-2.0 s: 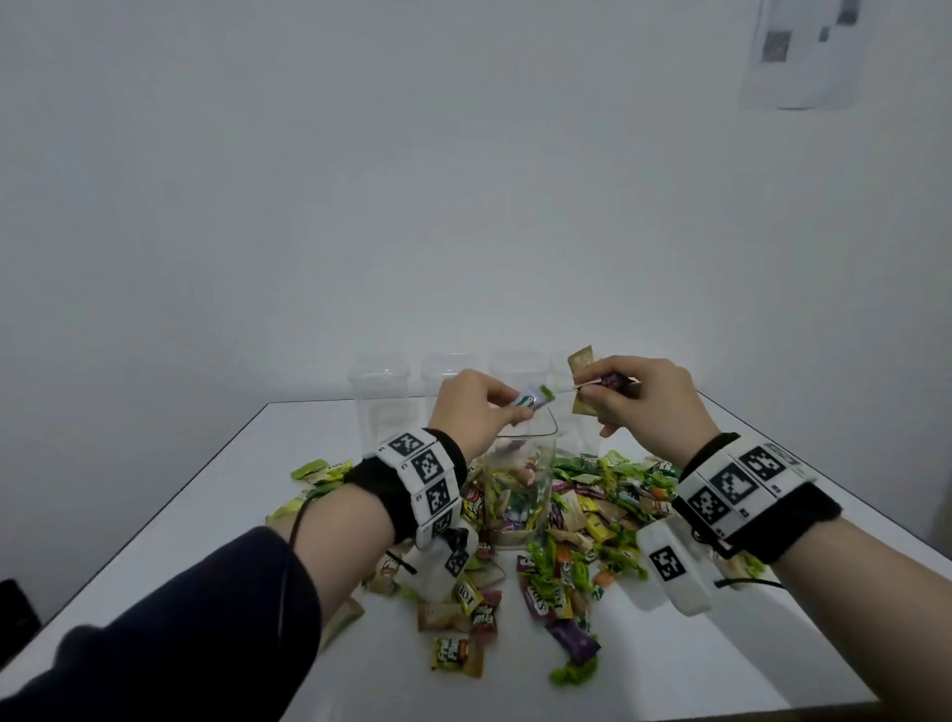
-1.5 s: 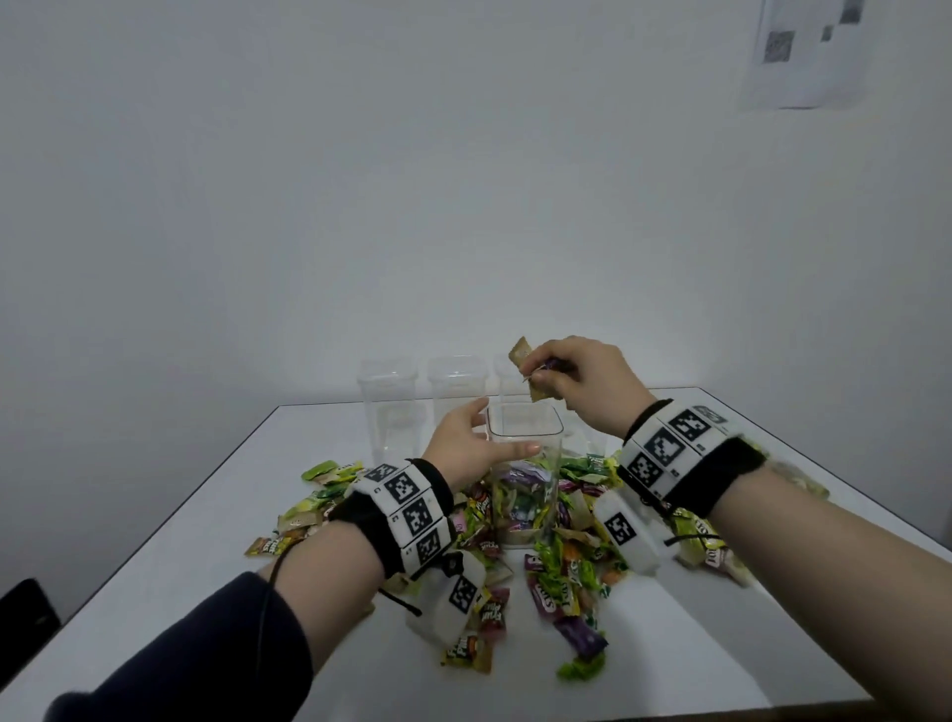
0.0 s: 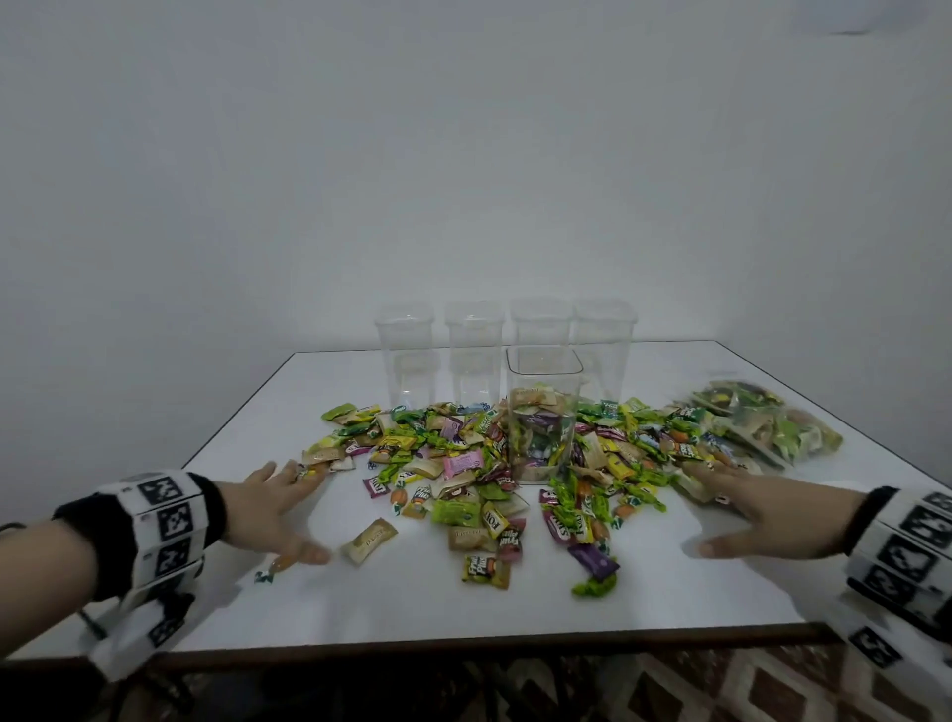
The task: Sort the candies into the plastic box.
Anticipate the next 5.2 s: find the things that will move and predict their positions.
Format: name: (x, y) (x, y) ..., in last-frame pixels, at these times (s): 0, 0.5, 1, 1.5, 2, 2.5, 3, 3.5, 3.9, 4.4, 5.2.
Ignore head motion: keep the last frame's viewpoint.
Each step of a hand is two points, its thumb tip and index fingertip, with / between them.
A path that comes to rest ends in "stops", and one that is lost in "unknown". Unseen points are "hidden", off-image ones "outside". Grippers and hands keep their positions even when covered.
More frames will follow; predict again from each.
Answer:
tan and maroon wrapped candies: hidden hidden hidden (391, 488) (394, 458) (448, 339) (500, 366) (552, 393) (552, 393) hidden hidden
green wrapped candies: hidden hidden hidden (637, 446) (655, 427) (647, 368) (629, 350) (621, 339) (553, 330) (550, 358) (545, 400)
left hand: (333, 559)/(322, 465) (371, 547)/(342, 465) (412, 530)/(428, 460) (394, 500)/(416, 493) (379, 441)/(394, 438) (431, 332)/(442, 330) (549, 340)/(547, 332) (558, 342)/(552, 318) (545, 400)/(505, 360) (543, 401)/(504, 361) (374, 541)/(352, 468)
right hand: (688, 548)/(678, 457) (622, 521)/(626, 434) (620, 489)/(592, 453) (632, 447)/(624, 439) (659, 417)/(651, 412) (653, 352)/(643, 344) (637, 330)/(626, 323) (627, 316)/(620, 313) (558, 308)/(551, 300) (518, 357)/(504, 352) (636, 544)/(625, 469)

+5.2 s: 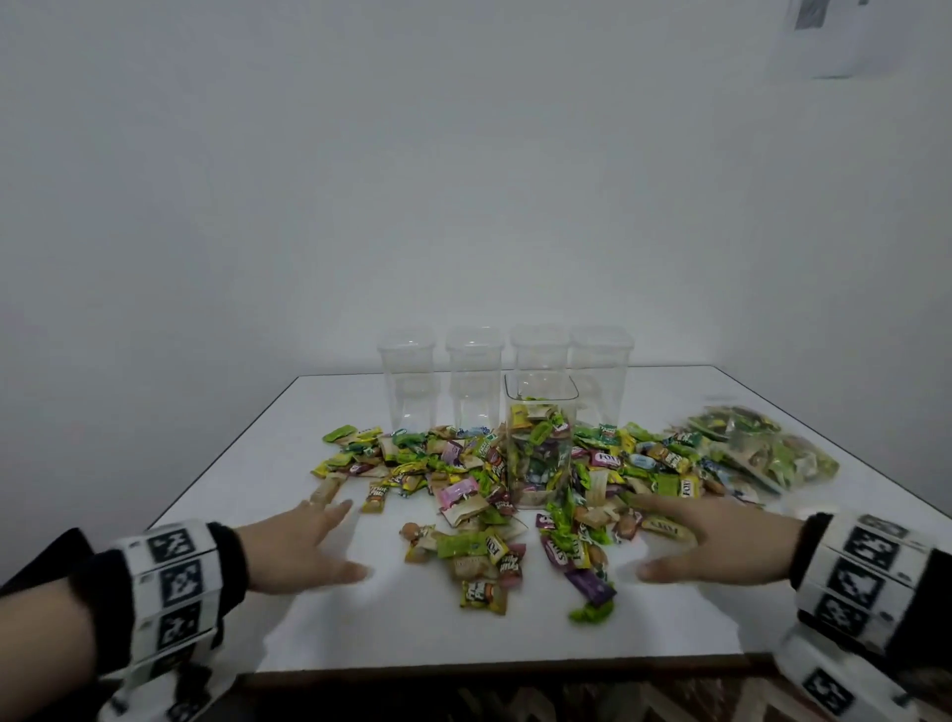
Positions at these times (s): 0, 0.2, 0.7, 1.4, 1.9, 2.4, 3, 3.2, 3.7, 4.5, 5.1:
green and yellow wrapped candies: hidden hidden hidden (476, 516) (470, 473) (441, 449) (517, 347) (551, 356) hidden hidden hidden
green and brown wrapped candies: hidden hidden hidden (606, 509) (599, 473) (623, 445) (612, 386) (608, 373) (602, 359) (523, 388) (538, 393)
left hand: (373, 566)/(353, 492) (355, 604)/(323, 532) (456, 602)/(431, 501) (482, 545)/(492, 505) (482, 482)/(474, 454) (464, 457)/(451, 436) (535, 353)/(526, 337) (569, 362)/(560, 348) (564, 382)/(526, 346) (550, 416)/(505, 377) (551, 416)/(503, 375)
right hand: (632, 571)/(621, 495) (611, 601)/(593, 506) (586, 585)/(589, 476) (622, 504)/(581, 492) (600, 475)/(592, 464) (620, 440)/(615, 434) (610, 375)/(602, 369) (605, 362)/(597, 358) (603, 343)/(594, 335) (535, 383)/(530, 387) (545, 383)/(530, 368)

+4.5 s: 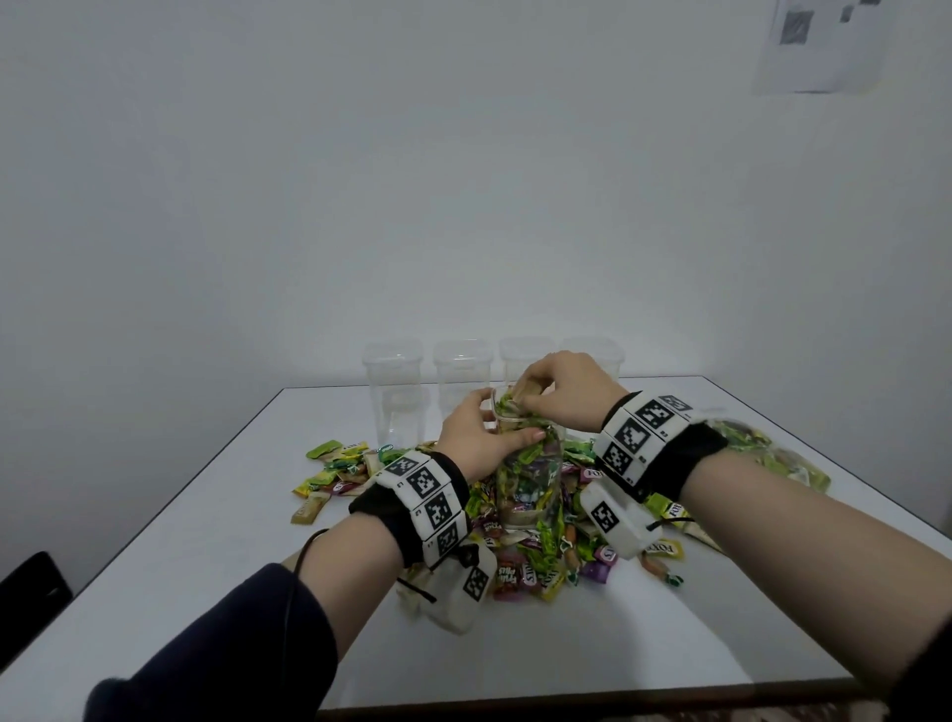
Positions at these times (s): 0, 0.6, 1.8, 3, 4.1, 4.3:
purple and yellow wrapped candies: hidden hidden hidden (434, 522) (451, 381) (491, 359)
tan wrapped candies: hidden hidden hidden (592, 492) (612, 396) (602, 379)
left hand: (540, 431)/(494, 391) (540, 432)/(491, 388) (408, 611)/(409, 536) (439, 548)/(445, 517) (468, 383)/(463, 364) (507, 361)/(501, 347)
right hand: (524, 398)/(519, 402) (535, 397)/(519, 383) (658, 610)/(642, 525) (594, 498)/(583, 492) (612, 395)/(603, 380) (605, 377)/(597, 362)

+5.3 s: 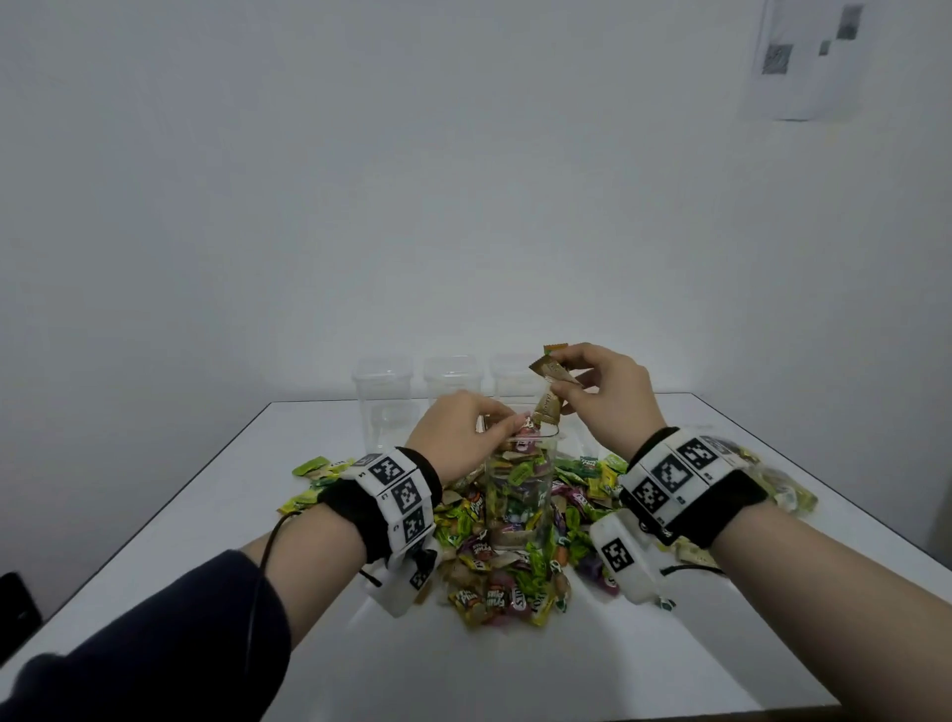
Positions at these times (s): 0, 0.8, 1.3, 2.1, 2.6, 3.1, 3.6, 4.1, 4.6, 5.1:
tan wrapped candies: (550, 383) (531, 413) (526, 417) (517, 422) (517, 422) (517, 422) (517, 422) (517, 422) hidden hidden
orange and yellow wrapped candies: hidden hidden hidden hidden hidden (370, 529) (361, 523) (360, 497) (453, 408) (518, 398)
green wrapped candies: hidden hidden hidden hidden hidden (607, 537) (610, 510) (622, 483) (592, 396) (563, 379)
left hand: (523, 414)/(515, 421) (509, 409)/(506, 405) (530, 422)/(510, 430) (385, 597)/(394, 526) (381, 574)/(368, 516) (381, 563)/(391, 527) (367, 535)/(375, 515) (363, 499)/(370, 485) (453, 392)/(460, 375) (526, 396)/(526, 381)
right hand: (554, 383)/(546, 362) (548, 405)/(531, 408) (520, 424)/(538, 434) (645, 596)/(631, 566) (620, 606)/(616, 533) (608, 565)/(581, 527) (614, 514)/(588, 510) (620, 483)/(598, 475) (590, 400)/(572, 391) (559, 381)/(544, 370)

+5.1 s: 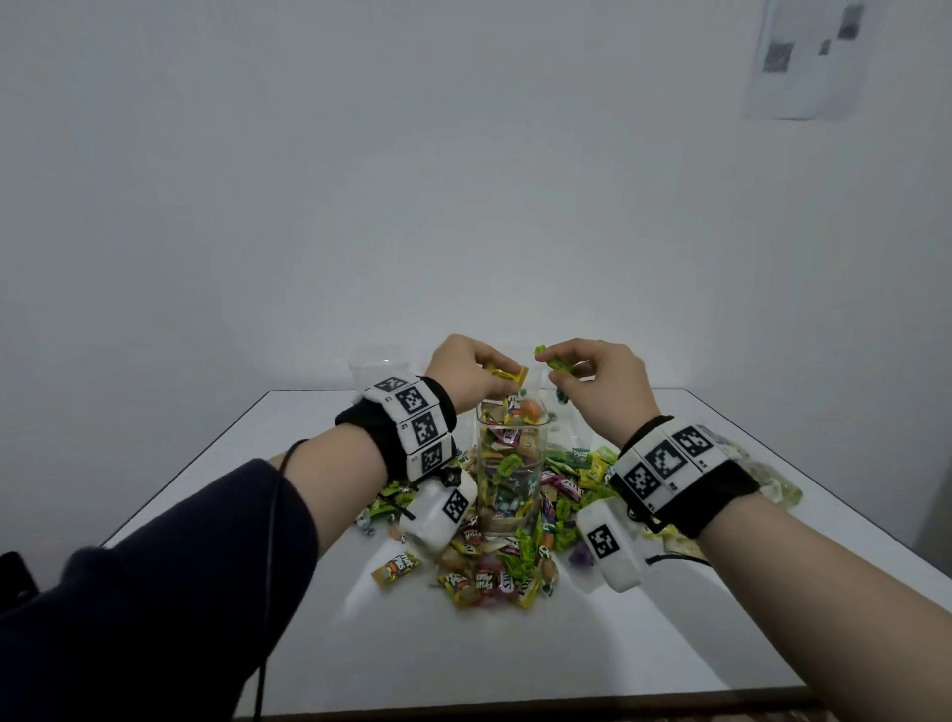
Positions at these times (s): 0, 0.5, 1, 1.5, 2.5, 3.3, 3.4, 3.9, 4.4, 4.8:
orange and yellow wrapped candies: (510, 387) (516, 412) hidden hidden hidden hidden hidden hidden hidden hidden
green wrapped candies: (555, 369) (531, 381) (518, 412) hidden hidden hidden hidden hidden hidden hidden
left hand: (519, 386)/(518, 371) (514, 403)/(512, 387) (514, 396)/(507, 393) (514, 416)/(508, 399) (506, 417)/(515, 408) (523, 413)/(504, 414) (513, 406)/(504, 411) (507, 408)/(502, 412) (515, 442)/(476, 396) (521, 464)/(500, 413)
right hand: (551, 372)/(536, 360) (535, 389)/(510, 373) (538, 386)/(514, 382) (518, 414)/(507, 392) (536, 419)/(518, 406) (520, 418)/(514, 410) (521, 412)/(509, 396) (530, 418)/(535, 415) (508, 418)/(515, 408) (485, 398)/(514, 373)

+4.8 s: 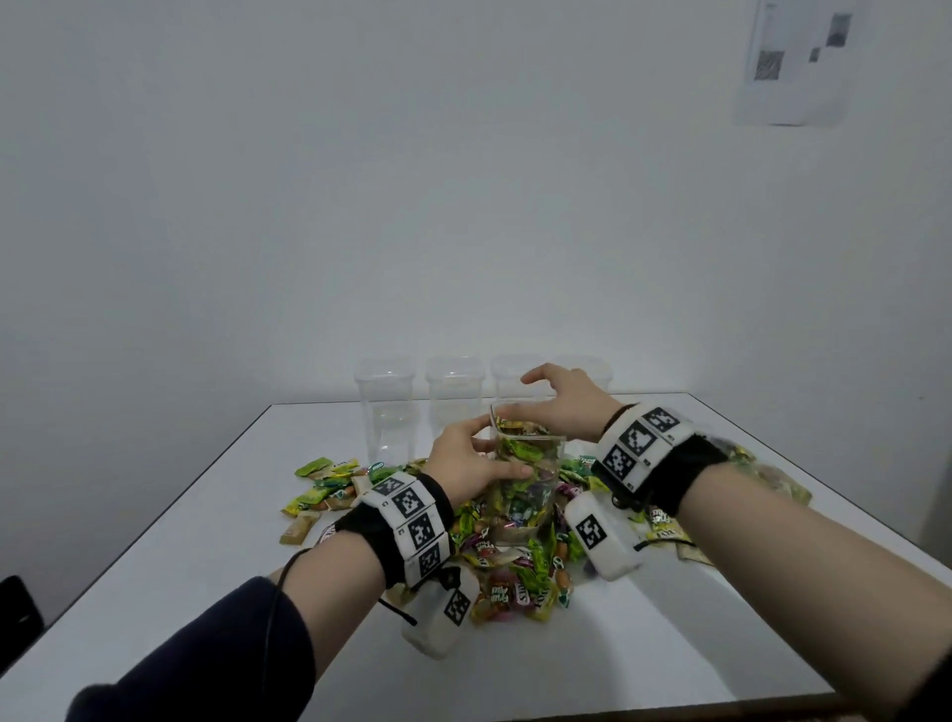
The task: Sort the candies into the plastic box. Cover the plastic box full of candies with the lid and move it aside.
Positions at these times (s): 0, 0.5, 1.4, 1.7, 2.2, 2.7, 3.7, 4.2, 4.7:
clear plastic box of candies: (525, 472) (583, 399) (644, 387) (633, 400) (635, 412) stops
empty clear lidded plastic box: hidden hidden (580, 401) (577, 404) (582, 384) (576, 375) (519, 583) (502, 515) (502, 496)
left hand: (533, 473)/(509, 422) (587, 413)/(573, 340) (584, 397)/(588, 359) (582, 396)/(588, 359) (582, 365)/(596, 319) (590, 363)/(550, 273) (494, 502)/(498, 466) (486, 445)/(489, 424) (481, 427)/(478, 405)
right hand: (496, 408)/(522, 381) (547, 358)/(553, 314) (620, 378)/(632, 342) (607, 391)/(613, 358) (623, 384)/(615, 332) (592, 338)/(609, 289) (514, 489)/(504, 459) (500, 439)/(503, 427) (501, 423)/(504, 413)

